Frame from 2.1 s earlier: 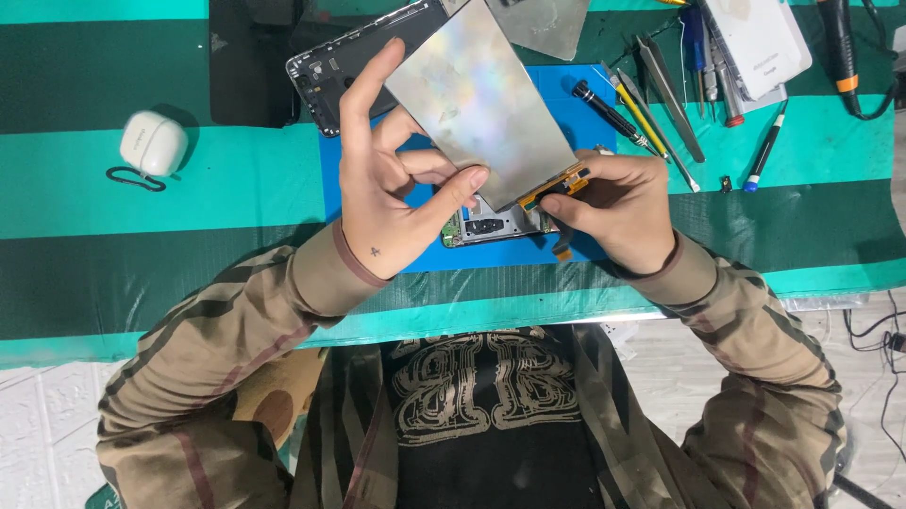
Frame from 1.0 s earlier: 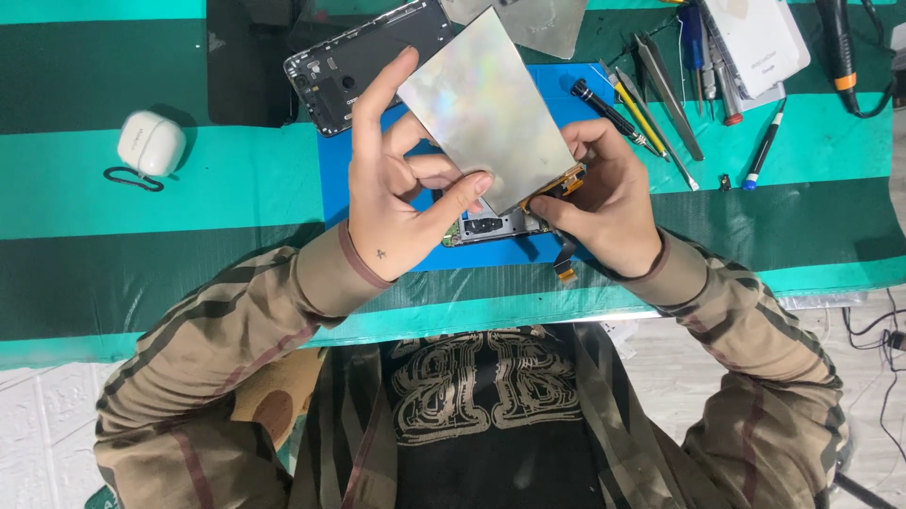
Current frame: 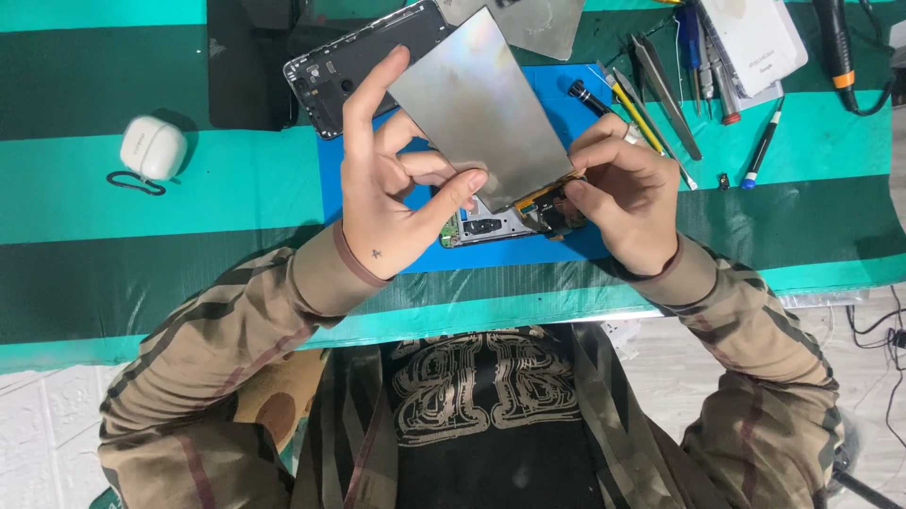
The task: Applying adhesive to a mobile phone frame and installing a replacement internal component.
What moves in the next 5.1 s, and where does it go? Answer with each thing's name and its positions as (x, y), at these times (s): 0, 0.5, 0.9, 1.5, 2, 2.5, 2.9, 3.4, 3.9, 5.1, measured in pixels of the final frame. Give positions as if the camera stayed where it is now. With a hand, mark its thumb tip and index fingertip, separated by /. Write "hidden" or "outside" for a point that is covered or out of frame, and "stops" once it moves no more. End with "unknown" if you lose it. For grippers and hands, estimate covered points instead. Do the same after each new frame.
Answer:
silver phone display panel with flex cable: (481, 112) (480, 110) (484, 115) (486, 118) (434, 67) (420, 61) (441, 100) (447, 112) (451, 120) (453, 131)
metal tweezers: (667, 96) (667, 96) (667, 96) (667, 96) (667, 96) (677, 68) (601, 155) (596, 152) (597, 154) (608, 155)
left hand: (480, 173)/(396, 62) (479, 172)/(394, 62) (483, 181)/(395, 65) (483, 181)/(396, 68) (438, 123)/(335, 30) (430, 125)/(364, 50) (454, 147)/(394, 200) (459, 160)/(403, 199) (450, 167)/(463, 157) (460, 176)/(470, 193)
right hand: (566, 179)/(569, 173) (564, 193)/(582, 142) (540, 201)/(567, 147) (538, 202)/(569, 148) (748, 44)/(710, 74) (685, 80)/(681, 58) (597, 165)/(601, 142) (599, 145)/(595, 144) (603, 145)/(592, 150) (606, 153)/(611, 150)

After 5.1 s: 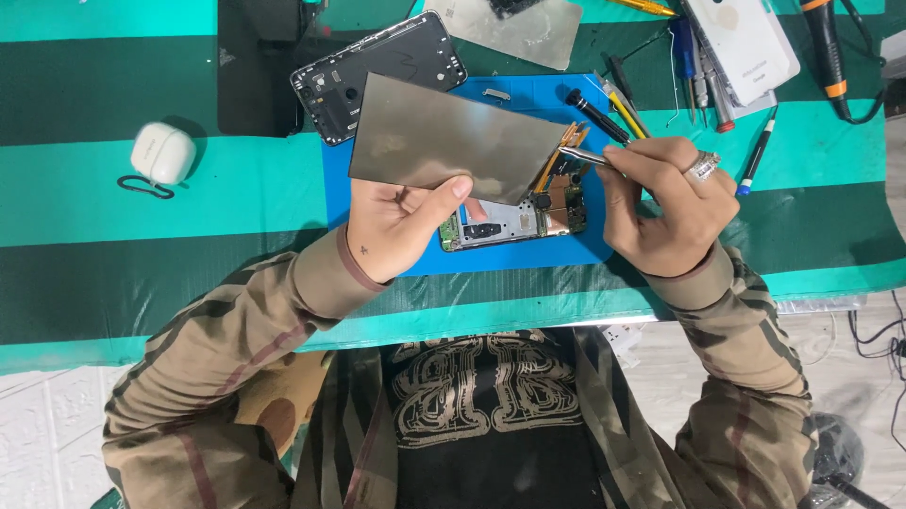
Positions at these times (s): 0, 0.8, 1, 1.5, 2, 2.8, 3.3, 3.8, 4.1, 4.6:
metal tweezers: (604, 161) (596, 168) (596, 170) (591, 177) (588, 184) (586, 186) (584, 189) (609, 174) (609, 175) (640, 185)
left hand: (462, 182)/(471, 198) (463, 180)/(472, 197) (462, 180)/(471, 198) (461, 180)/(470, 196) (459, 184)/(470, 197) (460, 183)/(471, 193) (467, 174)/(477, 179) (456, 182)/(475, 192) (465, 183)/(477, 201) (469, 184)/(425, 222)
right hand: (604, 160)/(608, 157) (607, 157)/(593, 164) (608, 159)/(594, 166) (598, 165)/(587, 175) (596, 176)/(588, 184) (598, 177)/(583, 185) (595, 184)/(579, 187) (614, 168)/(611, 171) (613, 164)/(607, 169) (627, 193)/(632, 172)

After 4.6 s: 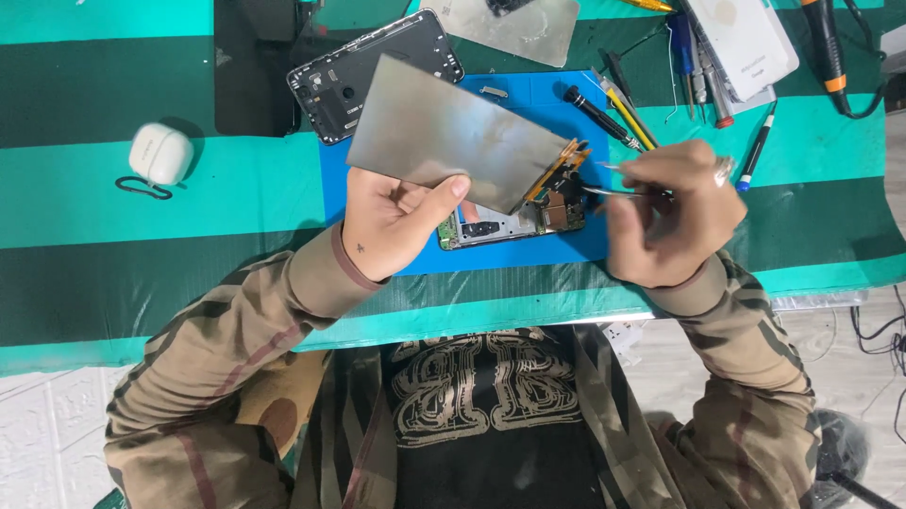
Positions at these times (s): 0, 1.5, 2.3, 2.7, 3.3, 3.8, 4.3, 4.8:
silver phone display panel with flex cable: (457, 136) (481, 143) (474, 135) (472, 136) (472, 135) (475, 141) (476, 148) (476, 149)
metal tweezers: (634, 182) (617, 195) (623, 169) (647, 175) (641, 168) (635, 161) (631, 154) (630, 152)
left hand: (464, 182)/(421, 221) (467, 193)/(464, 132) (466, 186)/(455, 133) (461, 183)/(449, 126) (463, 184)/(452, 127) (466, 188)/(454, 133) (466, 193)/(458, 153) (465, 192)/(460, 165)
right hand: (622, 191)/(627, 170) (556, 216)/(565, 218) (559, 200)/(568, 182) (568, 192)/(581, 187) (568, 189)/(582, 181) (561, 200)/(591, 168) (557, 200)/(592, 154) (555, 201)/(590, 151)

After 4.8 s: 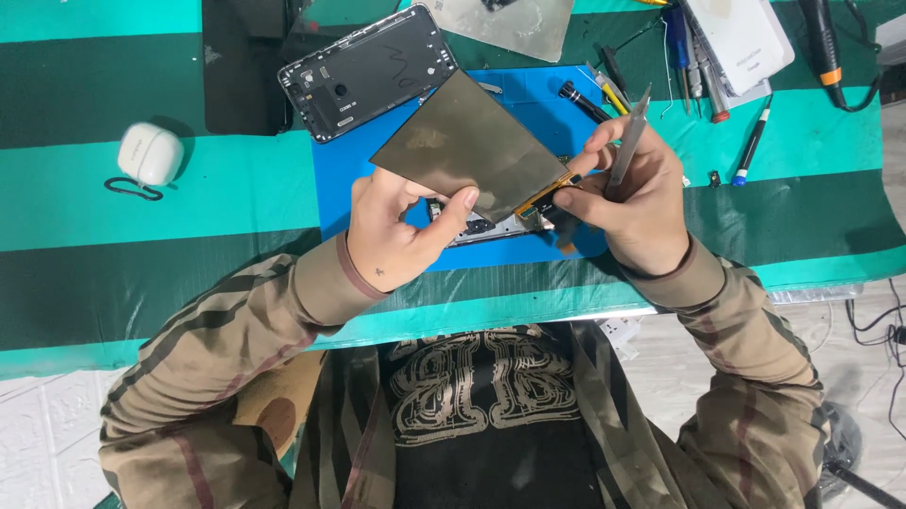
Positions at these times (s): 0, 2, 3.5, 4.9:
silver phone display panel with flex cable: (470, 146) (438, 89) (478, 93) (469, 94)
metal tweezers: (626, 147) (628, 90) stops
white glue bottle with thin nozzle: hidden hidden (619, 175) (635, 165)
left hand: (460, 189)/(454, 162) (436, 149)/(413, 123) (450, 165)/(434, 114) (444, 160)/(430, 107)
right hand: (551, 197)/(586, 146) outside (618, 176)/(622, 161) (637, 162)/(644, 158)

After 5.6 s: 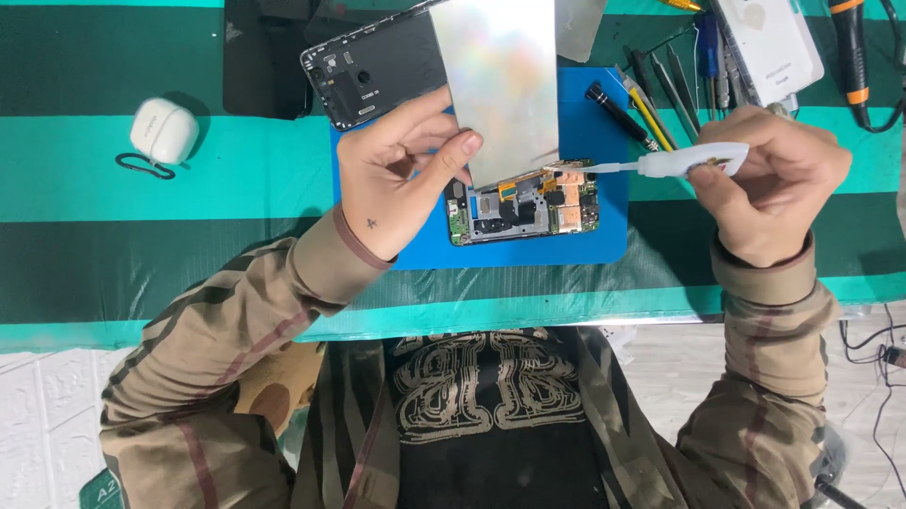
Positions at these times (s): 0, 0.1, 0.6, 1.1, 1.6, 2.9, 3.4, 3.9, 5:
silver phone display panel with flex cable: (500, 88) (498, 86) (516, 100) (524, 108) stops
white glue bottle with thin nozzle: (691, 160) (689, 155) (705, 154) (688, 159) (693, 153) (692, 148) (690, 149) (686, 150) (670, 155)
left hand: (474, 141)/(467, 92) (472, 142)/(465, 88) (487, 155)/(481, 106) (494, 162)/(493, 117) stops
right hand: (690, 156)/(701, 156) (690, 151)/(700, 153) (716, 157)/(712, 144) (698, 164)/(693, 153) (704, 155)/(698, 149) (705, 150)/(699, 140) (704, 152)/(697, 144) (700, 151)/(696, 145) (684, 159)/(678, 150)

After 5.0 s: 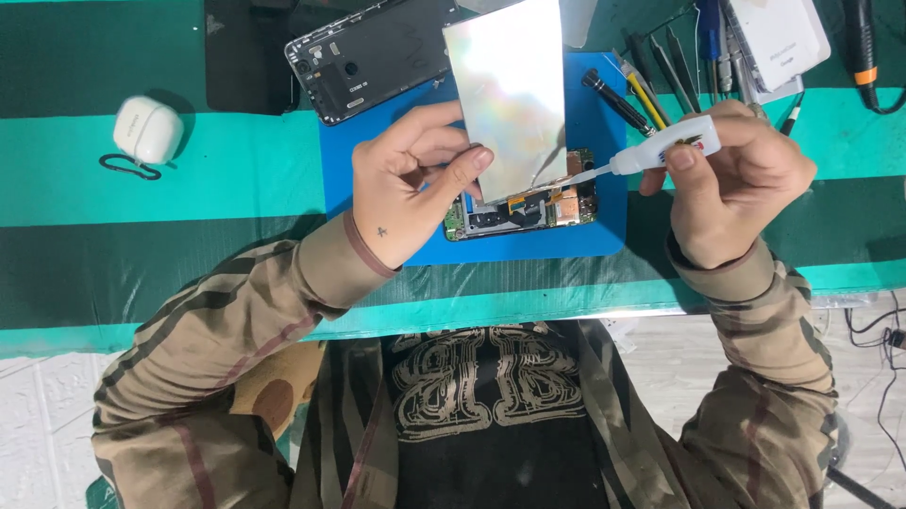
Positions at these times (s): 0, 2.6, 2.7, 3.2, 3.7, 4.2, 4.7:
silver phone display panel with flex cable: (510, 99) (453, 51) (441, 45) (438, 42) (454, 51) (469, 67) (481, 75)
metal tweezers: (678, 83) (678, 83) (678, 83) (678, 83) (763, 66) (680, 172) (677, 183)
left hand: (483, 158)/(478, 115) (443, 122)/(415, 75) (438, 113)/(407, 71) (434, 109)/(402, 67) (453, 128)/(419, 99) (463, 145)/(432, 114) (472, 152)/(437, 130)
right hand: (680, 150)/(674, 140) outside (817, 13)/(817, 37) (672, 96)/(683, 93) (727, 86)/(719, 53) (619, 156)/(612, 133) (592, 168)/(600, 158)

